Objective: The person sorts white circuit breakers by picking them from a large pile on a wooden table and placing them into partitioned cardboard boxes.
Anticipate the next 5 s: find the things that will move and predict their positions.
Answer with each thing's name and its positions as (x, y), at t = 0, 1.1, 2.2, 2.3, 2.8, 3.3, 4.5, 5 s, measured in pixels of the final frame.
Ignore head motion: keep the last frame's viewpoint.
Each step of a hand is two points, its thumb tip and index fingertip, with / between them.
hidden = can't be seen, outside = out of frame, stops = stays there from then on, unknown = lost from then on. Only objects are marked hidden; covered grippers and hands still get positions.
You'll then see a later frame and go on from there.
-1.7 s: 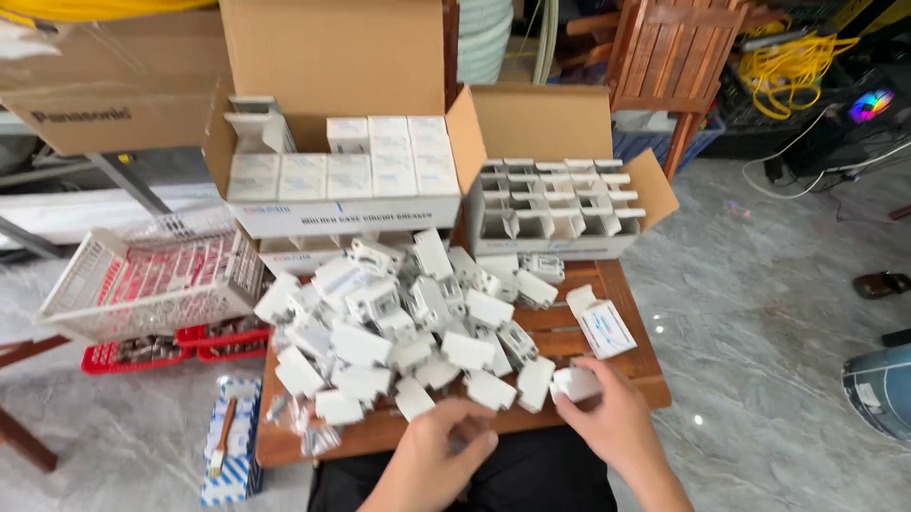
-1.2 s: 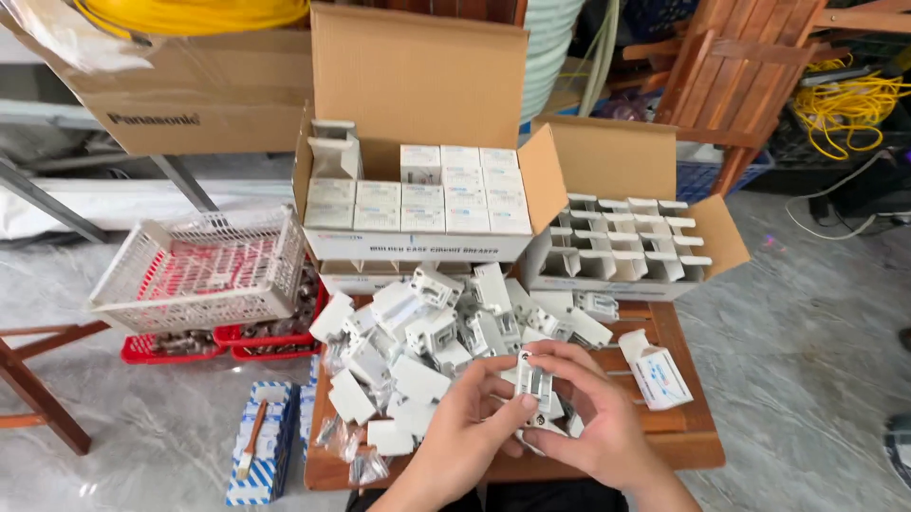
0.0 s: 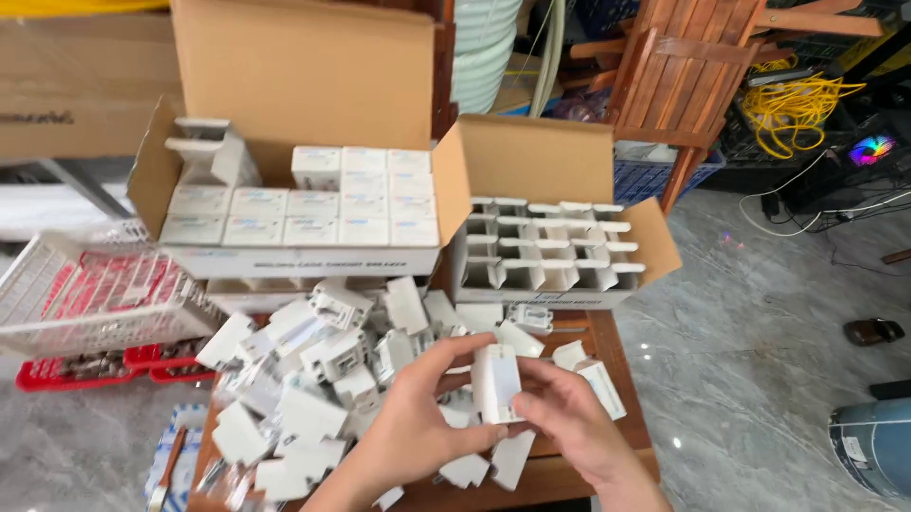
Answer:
white circuit breaker: (497, 383) (479, 422) (479, 421) (485, 414) (488, 435) (475, 422) (481, 421) (493, 409)
left hand: (510, 428)/(498, 340) (431, 425)/(450, 379) (478, 476)/(483, 405) (482, 471)/(459, 373) (467, 461)/(488, 412) (470, 446)/(459, 381) (468, 429)/(470, 385) (477, 437)/(480, 401)
right hand: (515, 399)/(500, 360) (486, 464)/(491, 378) (497, 439)/(483, 384) (490, 447)/(490, 380) (512, 431)/(477, 408) (495, 463)/(490, 373) (498, 443)/(493, 388) (492, 444)/(502, 382)

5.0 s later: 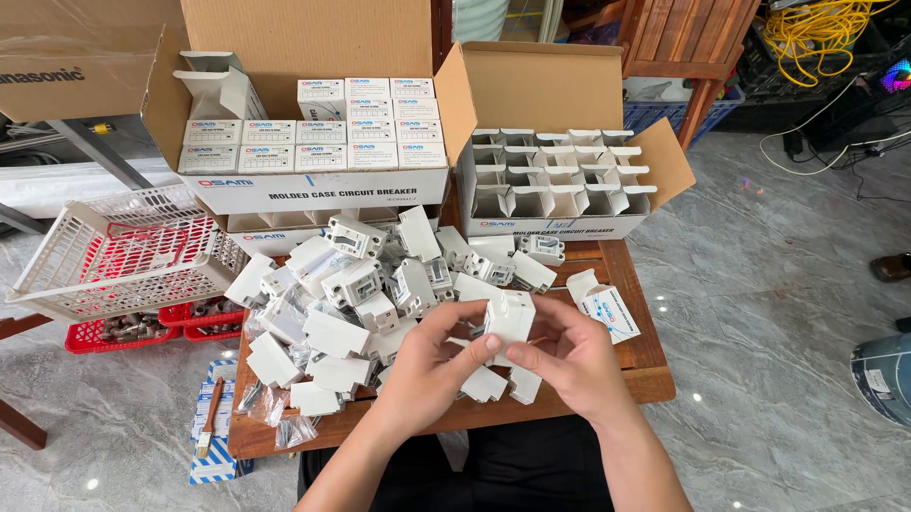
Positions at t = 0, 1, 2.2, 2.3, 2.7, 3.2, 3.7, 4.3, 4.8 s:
white circuit breaker: (508, 319) (516, 340) (509, 344) (509, 345) (512, 346) (509, 340) (509, 345) (517, 335) (514, 337)
left hand: (494, 339)/(496, 311) (521, 371)/(519, 326) (521, 368)/(511, 323) (517, 364)/(511, 324) (526, 381)/(519, 322) (520, 370)/(515, 368) (515, 363)/(508, 325) (525, 365)/(508, 328) (526, 365)/(500, 340)
right hand: (509, 351)/(516, 298) (537, 346)/(515, 288) (522, 349)/(499, 305) (521, 348)/(498, 307) (524, 351)/(506, 304) (518, 351)/(503, 308) (517, 349)/(499, 311) (535, 349)/(520, 302) (523, 346)/(515, 309)

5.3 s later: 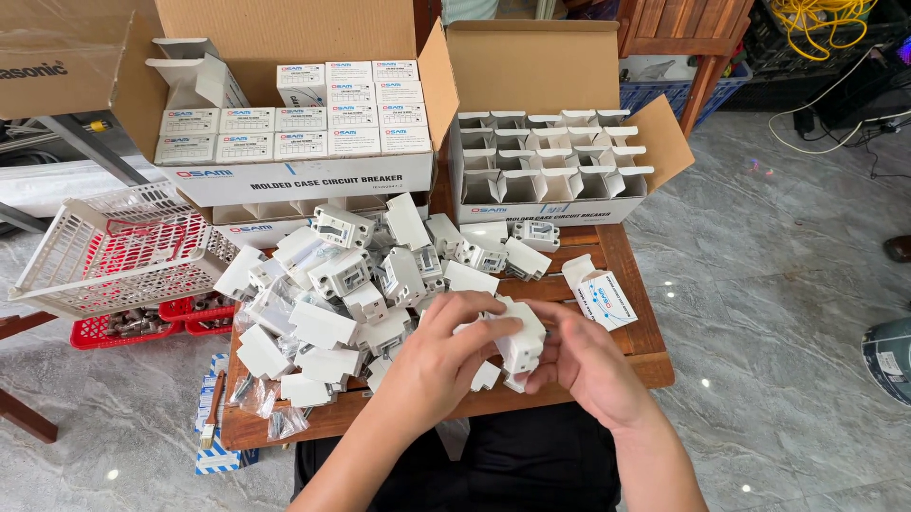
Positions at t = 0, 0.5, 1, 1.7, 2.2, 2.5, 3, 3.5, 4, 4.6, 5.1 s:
white circuit breaker: (520, 337) (519, 322) (562, 318) (665, 265) (655, 265) (642, 271) (638, 295) (615, 306) (593, 316) stops
small white printed product box: (604, 299) (604, 299) (604, 299) (611, 286) (606, 301) (605, 309) (604, 308) (609, 302) (586, 315) (586, 317) (599, 313)
left hand: (484, 335)/(515, 323) (514, 346)/(513, 302) (514, 325)/(521, 294) (646, 322)/(593, 287) (582, 347)/(595, 288) (581, 345)/(588, 282) (582, 351)/(588, 284) (590, 333)/(585, 288) (516, 319)/(522, 309) (324, 247)/(322, 255) (433, 308)/(440, 304)
right hand: (564, 320)/(519, 305) (539, 340)/(523, 296) (575, 331)/(566, 290) (673, 271)/(649, 248) (640, 283)/(644, 250) (639, 279)/(645, 264) (619, 307)/(638, 280) (608, 338)/(609, 327) (601, 336)/(595, 320) (611, 325)/(609, 323) (555, 321)/(539, 306)

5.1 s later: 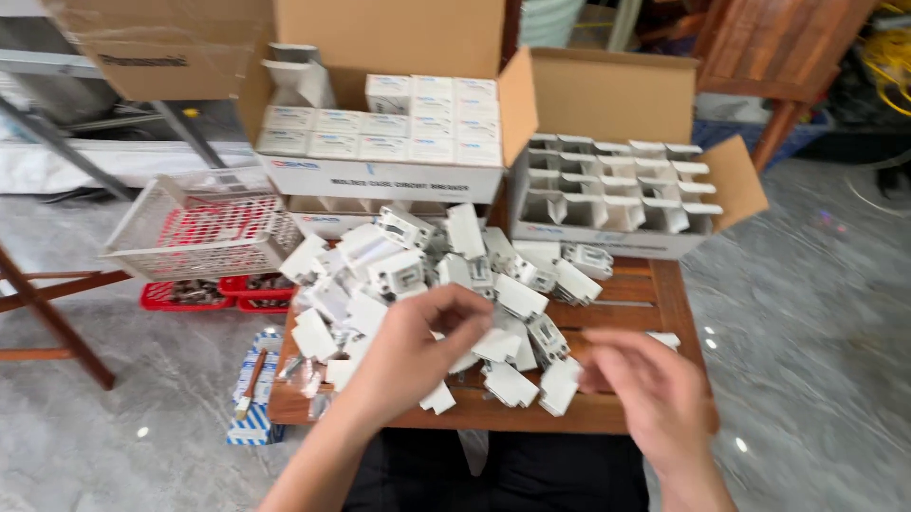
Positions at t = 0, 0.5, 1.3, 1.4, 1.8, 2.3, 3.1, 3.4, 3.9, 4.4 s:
small clear bag of screws: (475, 316) (561, 362) (551, 368) (560, 369) (591, 382) (649, 374) (632, 351) hidden hidden hidden
left hand: (485, 322)/(492, 319) (551, 372)/(560, 350) (545, 377)/(555, 358) (548, 374)/(561, 368) (580, 385)/(587, 371) (639, 372)/(647, 371) (621, 361)/(623, 345) (617, 362)/(618, 354) stops
right hand: (603, 352)/(587, 335) (554, 377)/(558, 348) (554, 375)/(551, 364) (551, 380)/(551, 360) (589, 394)/(590, 368) (665, 386)/(676, 378) (645, 357)/(641, 350) (639, 356)/(632, 354) (644, 363)/(636, 361) (644, 376)/(631, 376)

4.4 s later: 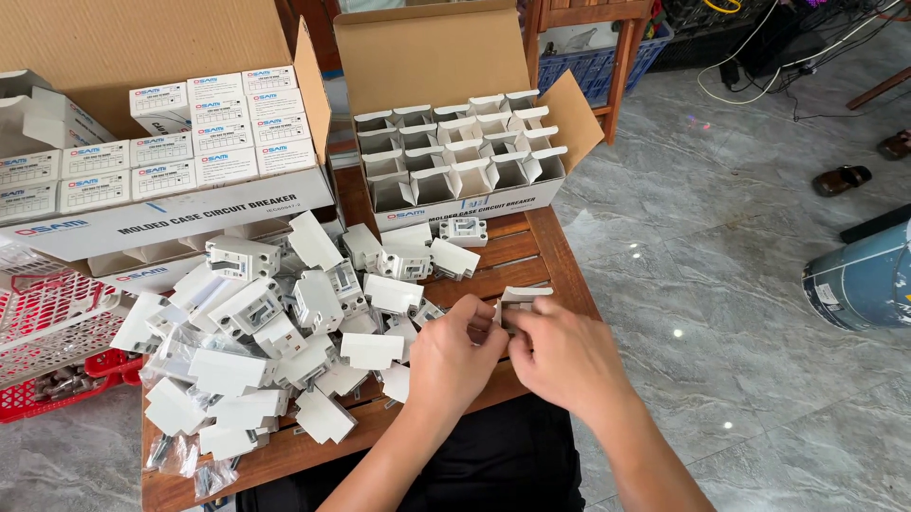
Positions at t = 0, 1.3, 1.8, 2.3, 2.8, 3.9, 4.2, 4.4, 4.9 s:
small white printed product box: (518, 306) (519, 314) (519, 313) (521, 312) (354, 277) (140, 103) (150, 110) (147, 110) (148, 103)
small white printed product box: (51, 122) (51, 122) (51, 122) (51, 122) (51, 122) (51, 122) (43, 110) (36, 101) (13, 68)
left hand: (492, 332)/(495, 324) (505, 334)/(510, 328) (499, 328)/(504, 326) (502, 329)/(500, 319) (340, 312)/(321, 263) (124, 169)/(109, 165) outside (4, 138)/(9, 119) outside
right hand: (518, 336)/(510, 339) (533, 329)/(530, 320) (527, 326)/(527, 319) (526, 325)/(527, 316) (362, 305)/(345, 246) (119, 120)/(87, 79) (149, 128)/(133, 118) (151, 130)/(136, 128) (151, 123)/(106, 52)

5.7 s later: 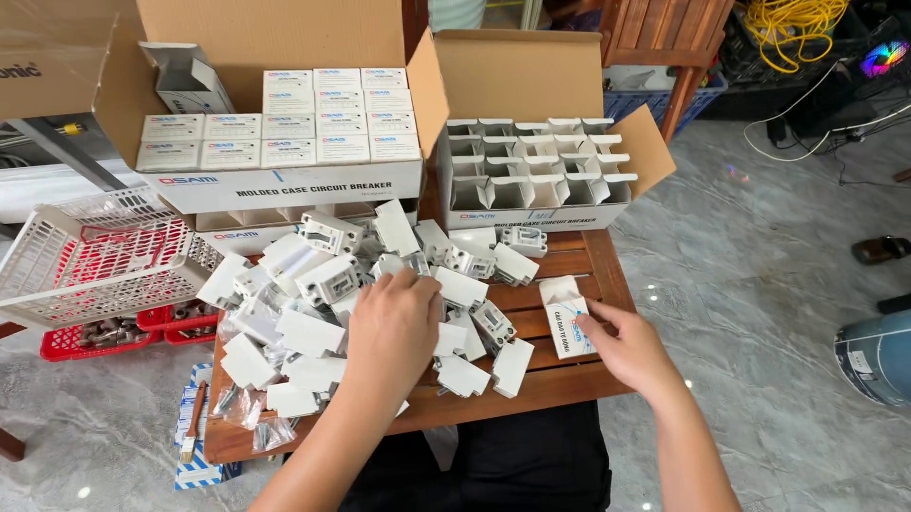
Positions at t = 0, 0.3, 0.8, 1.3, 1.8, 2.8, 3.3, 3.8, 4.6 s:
white circuit breaker: (492, 323) (492, 323) (492, 323) (496, 320) (499, 319) (470, 339) (476, 332) (472, 333) (470, 327)
left hand: (432, 300)/(432, 298) (449, 316)/(429, 312) (443, 293)/(435, 307) (448, 314)/(439, 299) (495, 323)/(495, 304) (466, 371)/(458, 300) (464, 359)/(466, 304) (477, 357)/(464, 297) (468, 337)/(478, 316)
right hand: (580, 319)/(586, 304) (588, 320)/(597, 303) (581, 338)/(582, 318) (491, 334)/(504, 313) (501, 335)/(516, 323) (507, 339)/(469, 345) (477, 370)/(475, 311) (511, 323)/(484, 297) (472, 361)/(471, 309)

